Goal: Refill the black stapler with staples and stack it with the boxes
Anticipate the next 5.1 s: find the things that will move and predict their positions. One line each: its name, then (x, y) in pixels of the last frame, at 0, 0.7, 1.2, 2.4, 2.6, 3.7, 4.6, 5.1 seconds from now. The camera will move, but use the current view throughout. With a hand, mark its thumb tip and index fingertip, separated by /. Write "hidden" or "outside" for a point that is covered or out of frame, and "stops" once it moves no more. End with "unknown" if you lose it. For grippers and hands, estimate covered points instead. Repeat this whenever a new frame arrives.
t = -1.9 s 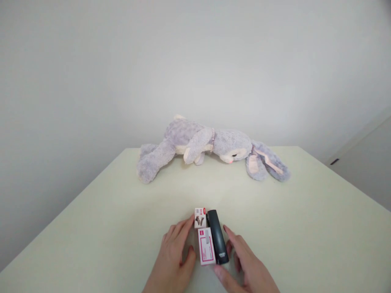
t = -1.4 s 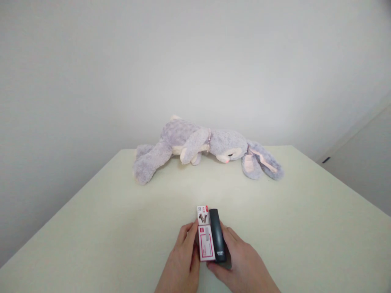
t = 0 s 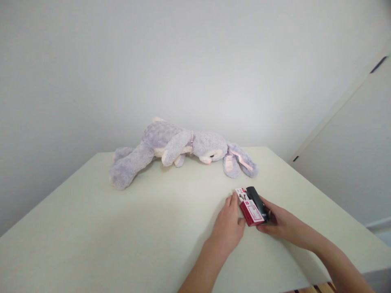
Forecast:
left hand: (244, 223)/(240, 194) (185, 241)/(187, 217) stops
right hand: (261, 226)/(254, 202) (195, 236)/(189, 216) stops

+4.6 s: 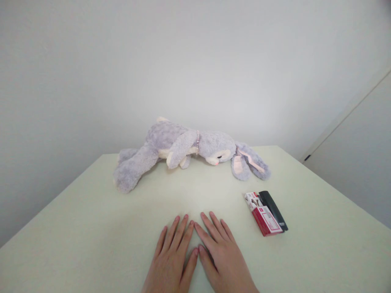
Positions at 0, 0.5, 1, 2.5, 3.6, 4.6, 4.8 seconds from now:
black stapler: (274, 210) (274, 210) (274, 210) (212, 227) (203, 238) (182, 245) (185, 240)
small white box with staple remover picture: (252, 200) (252, 200) (252, 200) (201, 211) (172, 216) stops
red and white staple box: (269, 220) (269, 220) (269, 220) (202, 237) (130, 256) (118, 260) (118, 260)
pink and white staple box: hidden hidden hidden hidden (164, 251) (188, 285) (188, 275)
left hand: (193, 250)/(195, 224) (194, 251)/(196, 224) (194, 251)/(195, 224) (196, 213)/(199, 219) (134, 254)/(145, 234) (189, 285)/(192, 252) (181, 286)/(187, 253)
right hand: (205, 247)/(194, 222) (204, 248)/(194, 222) (205, 248)/(195, 222) (209, 222)/(207, 220) (201, 233)/(207, 213) (175, 256)/(173, 236) (177, 238)/(178, 235)

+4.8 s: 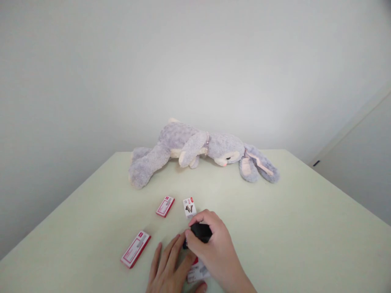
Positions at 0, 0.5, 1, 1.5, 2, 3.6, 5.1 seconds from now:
black stapler: (199, 234) (218, 235) (218, 235) (218, 235) (218, 235) (218, 235) (213, 222)
red and white staple box: (136, 248) (136, 248) (136, 248) (136, 248) (136, 248) (136, 248) (142, 242)
pink and white staple box: (199, 269) (201, 266) (206, 263) (198, 266) (192, 269) (209, 261) (149, 255)
left hand: (192, 279)/(198, 248) (178, 275)/(187, 256) (192, 275)/(195, 257) (188, 277)/(192, 253) (187, 279)/(192, 250) (197, 267)/(195, 268) (155, 253)/(151, 244)
right hand: (191, 231)/(192, 228) (253, 221)/(242, 235) (213, 249)/(221, 266) (201, 246)/(199, 250) (189, 245)/(185, 249) (224, 268)/(221, 273) (214, 225)/(215, 222)

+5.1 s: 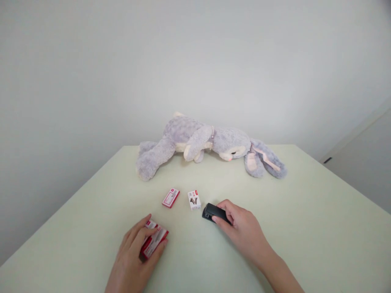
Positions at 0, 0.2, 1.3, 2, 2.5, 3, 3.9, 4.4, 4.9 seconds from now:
black stapler: (217, 214) (218, 214) (204, 218) (183, 223) (136, 228) stops
small white box with staple remover picture: (194, 199) (194, 199) (190, 201) (175, 201) (132, 210) (130, 212) stops
red and white staple box: (148, 230) (151, 227) (182, 222) (163, 221) (137, 230) (109, 240) stops
red and white staple box: (171, 198) (171, 198) (180, 200) (166, 202) (123, 210) stops
pink and white staple box: (156, 242) (159, 230) (192, 222) (175, 224) (122, 232) (121, 235) (120, 240) stops
left hand: (161, 240)/(158, 232) (166, 226)/(161, 213) (186, 223)/(183, 204) (172, 226)/(172, 204) (124, 234)/(129, 214) unknown
right hand: (218, 217)/(219, 214) (218, 217)/(219, 214) (205, 218)/(202, 214) (183, 225)/(182, 224) (133, 234)/(136, 224) (207, 229)/(205, 214) (219, 237)/(215, 213) (219, 237)/(216, 213) unknown

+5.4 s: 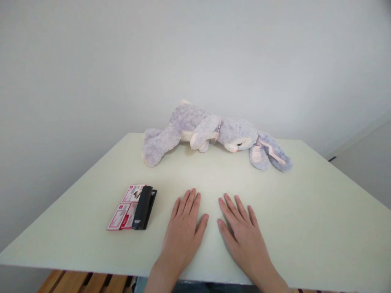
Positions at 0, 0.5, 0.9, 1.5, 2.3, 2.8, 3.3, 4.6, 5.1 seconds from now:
black stapler: (144, 208) (144, 208) (144, 208) (144, 208) (144, 208) (144, 208) (190, 199) (226, 198) (226, 198)
pink and white staple box: (129, 216) (129, 216) (129, 216) (129, 216) (129, 216) (129, 216) (129, 216) (179, 226) (226, 222)
left hand: (206, 217)/(204, 195) (206, 217)/(204, 195) (206, 217)/(204, 196) (206, 217)/(204, 196) (206, 217)/(204, 196) (196, 258)/(208, 239) (186, 243)/(192, 227) (175, 240)/(181, 221) (205, 229)/(212, 212)

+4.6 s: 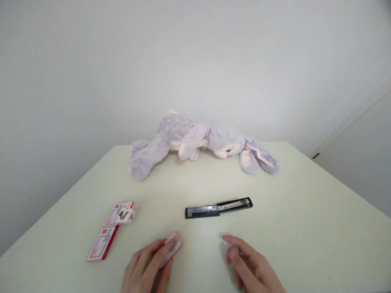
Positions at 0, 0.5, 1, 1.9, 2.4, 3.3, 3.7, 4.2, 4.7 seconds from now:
pink and white staple box: (170, 247) (219, 237) (204, 240) (203, 241) (222, 235) (211, 240) stops
silver strip of staples: hidden (208, 235) (206, 235) (209, 232) (215, 233) (206, 224) (203, 230) (208, 234) hidden
left hand: (167, 263)/(172, 240) (198, 246)/(204, 227) (197, 247)/(202, 220) (199, 249)/(203, 223) (198, 243)/(199, 230) (199, 231)/(203, 227) (200, 238)/(205, 229) (207, 239)/(211, 235) (206, 236)/(210, 237)
right hand: (232, 248)/(226, 242) (232, 233)/(238, 244) (213, 230)/(213, 241) (213, 232)/(211, 237) (233, 242)/(226, 228) (208, 225)/(205, 228) (212, 232)/(214, 243) (211, 235)/(212, 242) (212, 231)/(211, 231)

